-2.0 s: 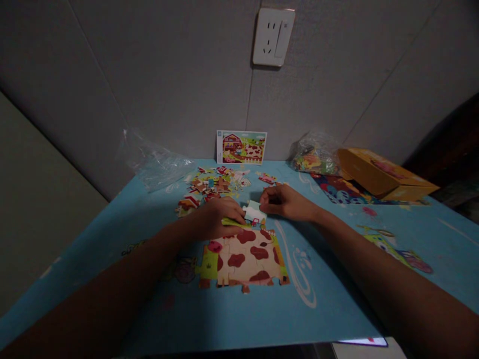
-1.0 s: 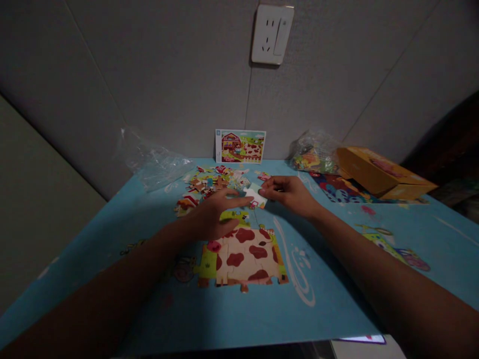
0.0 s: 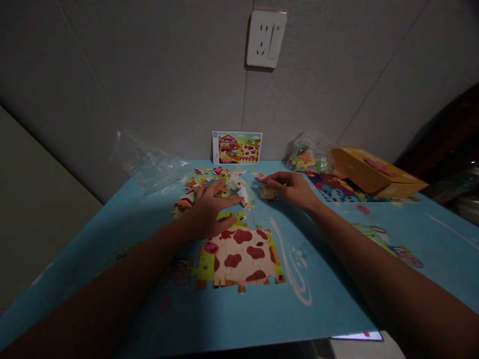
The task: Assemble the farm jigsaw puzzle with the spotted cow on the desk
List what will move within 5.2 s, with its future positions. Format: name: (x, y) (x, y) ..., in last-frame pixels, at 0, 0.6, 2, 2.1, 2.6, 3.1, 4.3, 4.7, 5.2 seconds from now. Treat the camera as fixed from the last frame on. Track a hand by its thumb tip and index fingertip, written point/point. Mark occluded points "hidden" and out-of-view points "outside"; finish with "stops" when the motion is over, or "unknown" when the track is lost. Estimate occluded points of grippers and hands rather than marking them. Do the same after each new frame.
yellow-green patterned puzzle piece: hidden hidden hidden hidden hidden hidden hidden (199, 187) (227, 192)
left hand: (232, 219)/(243, 200) (219, 196)/(212, 182) (222, 203)/(227, 192) (223, 205)/(229, 192) (217, 196)/(217, 176) (215, 194)/(210, 185) (191, 181)/(187, 180) (205, 186)/(206, 184) (224, 197)/(229, 188)
right hand: (264, 185)/(263, 186) (266, 190)/(267, 184) (247, 189)/(245, 186) (245, 193)/(243, 189) (239, 205)/(235, 193) (237, 210)/(233, 198) (297, 169)/(292, 174) (261, 177)/(262, 184) (237, 187)/(229, 186)

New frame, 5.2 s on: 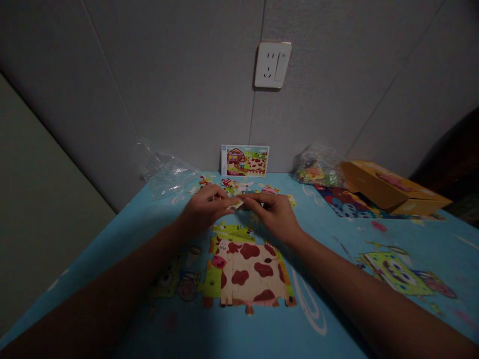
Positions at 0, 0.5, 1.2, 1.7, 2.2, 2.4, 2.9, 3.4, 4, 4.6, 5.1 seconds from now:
red and white striped puzzle piece: (196, 214) (196, 214) (212, 210) (240, 201) stops
sky and grass puzzle piece: hidden hidden hidden hidden hidden hidden hidden (235, 204) (261, 232) (262, 232) (260, 223)
left hand: (232, 209)/(237, 201) (198, 234)/(201, 208) (216, 199)/(209, 199) (191, 185)/(192, 183) (204, 199)/(197, 198) (199, 194)/(194, 188) (197, 193)/(196, 189) (220, 196)/(224, 199) (242, 267)/(254, 249) (239, 266)/(253, 247) (235, 241)/(240, 225)
right hand: (245, 200)/(237, 198) (246, 202)/(246, 204) (233, 223)/(218, 208) (244, 203)/(243, 194) (242, 210)/(244, 202) (241, 209)/(243, 203) (242, 207)/(243, 203) (245, 199)/(239, 199) (266, 233)/(270, 228) (267, 233)/(273, 228) (260, 223)/(271, 220)

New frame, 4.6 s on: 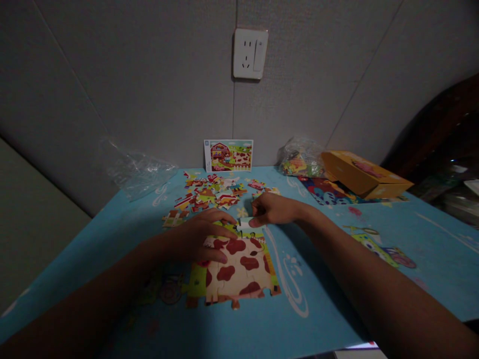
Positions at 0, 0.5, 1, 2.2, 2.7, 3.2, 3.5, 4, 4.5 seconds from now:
partly assembled cow puzzle: (234, 264) (234, 264) (233, 274) (233, 282) stops
sky and grass puzzle piece: (249, 226) (244, 217) (239, 220) (210, 215) (208, 215) (207, 217) (202, 223) stops
left hand: (225, 262)/(239, 242) (221, 237)/(226, 221) (222, 254)/(227, 228) (209, 213)/(208, 211) (209, 218)/(214, 208) (211, 224)/(213, 214) (209, 223)/(210, 214) (208, 225)/(207, 214) (203, 210)/(201, 212)
right hand: (253, 227)/(259, 221) (245, 217)/(256, 214) (241, 212)/(246, 214) (217, 218)/(214, 212) (218, 220)/(215, 207) (218, 220)/(217, 212) (235, 217)/(239, 216) (245, 235)/(242, 229) (241, 235)/(237, 230)

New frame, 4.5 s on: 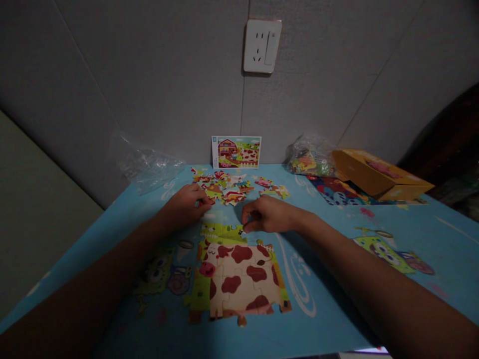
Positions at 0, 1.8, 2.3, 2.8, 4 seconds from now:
left hand: (209, 206)/(208, 207) (179, 177)/(179, 186) (179, 177)/(179, 185) (205, 193)/(203, 185) (195, 183)/(195, 183)

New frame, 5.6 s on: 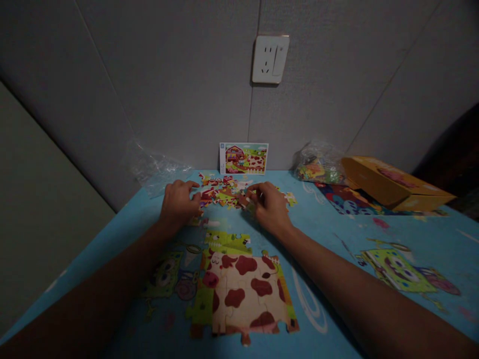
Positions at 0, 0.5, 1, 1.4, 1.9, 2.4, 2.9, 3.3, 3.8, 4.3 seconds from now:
left hand: (201, 192)/(201, 187) (206, 191)/(205, 186) (221, 211)/(222, 197) (218, 206)/(218, 199) (206, 193)/(208, 192) (213, 203)/(217, 196) (221, 215)/(222, 196) (206, 200)/(207, 193) (204, 196)/(203, 198) (206, 196)/(204, 184)
right hand: (254, 196)/(248, 193) (241, 209)/(243, 200) (238, 213)/(240, 202) (235, 219)/(232, 212) (238, 217)/(232, 208) (236, 218)/(231, 210) (236, 218)/(228, 207) (235, 220)/(228, 208) (233, 223)/(226, 209) (233, 225)/(225, 214)

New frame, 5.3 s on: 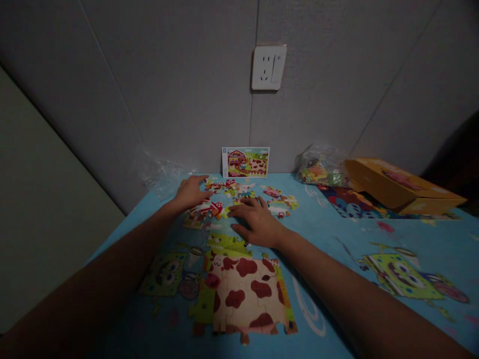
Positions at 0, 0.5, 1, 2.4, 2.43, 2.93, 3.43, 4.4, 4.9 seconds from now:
green and pink puzzle piece: hidden hidden (232, 186) (232, 186) (232, 186) (232, 186) (232, 186) (238, 201) (242, 214)
right hand: (235, 229)/(228, 218) (234, 228)/(228, 218) (234, 228)/(228, 217) (245, 207)/(244, 203) (245, 208)/(244, 204) (238, 216)/(236, 206) (242, 211)/(241, 206) unknown

